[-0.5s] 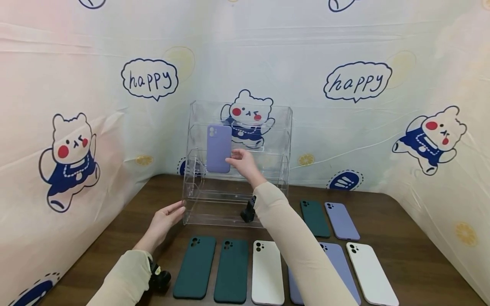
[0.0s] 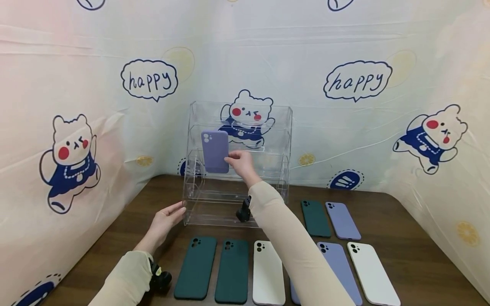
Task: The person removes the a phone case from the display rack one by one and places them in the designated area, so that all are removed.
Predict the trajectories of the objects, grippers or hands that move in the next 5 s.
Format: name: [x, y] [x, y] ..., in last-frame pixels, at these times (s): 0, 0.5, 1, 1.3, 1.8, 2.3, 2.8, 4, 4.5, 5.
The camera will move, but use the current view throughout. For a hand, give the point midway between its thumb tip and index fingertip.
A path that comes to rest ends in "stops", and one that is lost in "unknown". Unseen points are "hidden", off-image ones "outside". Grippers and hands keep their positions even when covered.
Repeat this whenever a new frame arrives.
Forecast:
purple phone case: [216, 152] [220, 149] [230, 146] [245, 150] [277, 155] [313, 160] [342, 173] [371, 215] [370, 222] hidden
right hand: [218, 157] [222, 154] [232, 151] [247, 155] [281, 160] [316, 165] [345, 178] [376, 217] [374, 225] unknown

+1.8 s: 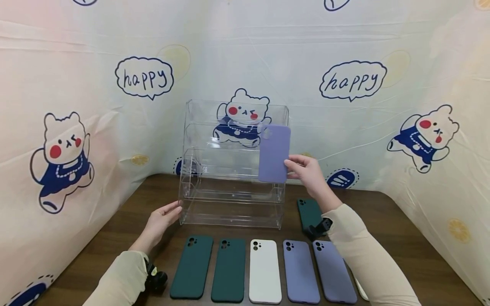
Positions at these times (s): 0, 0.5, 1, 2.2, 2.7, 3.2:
purple phone case: [274, 154] [309, 159] [338, 172] [366, 214] [365, 220] hidden
right hand: [278, 159] [312, 165] [341, 177] [370, 216] [369, 224] unknown

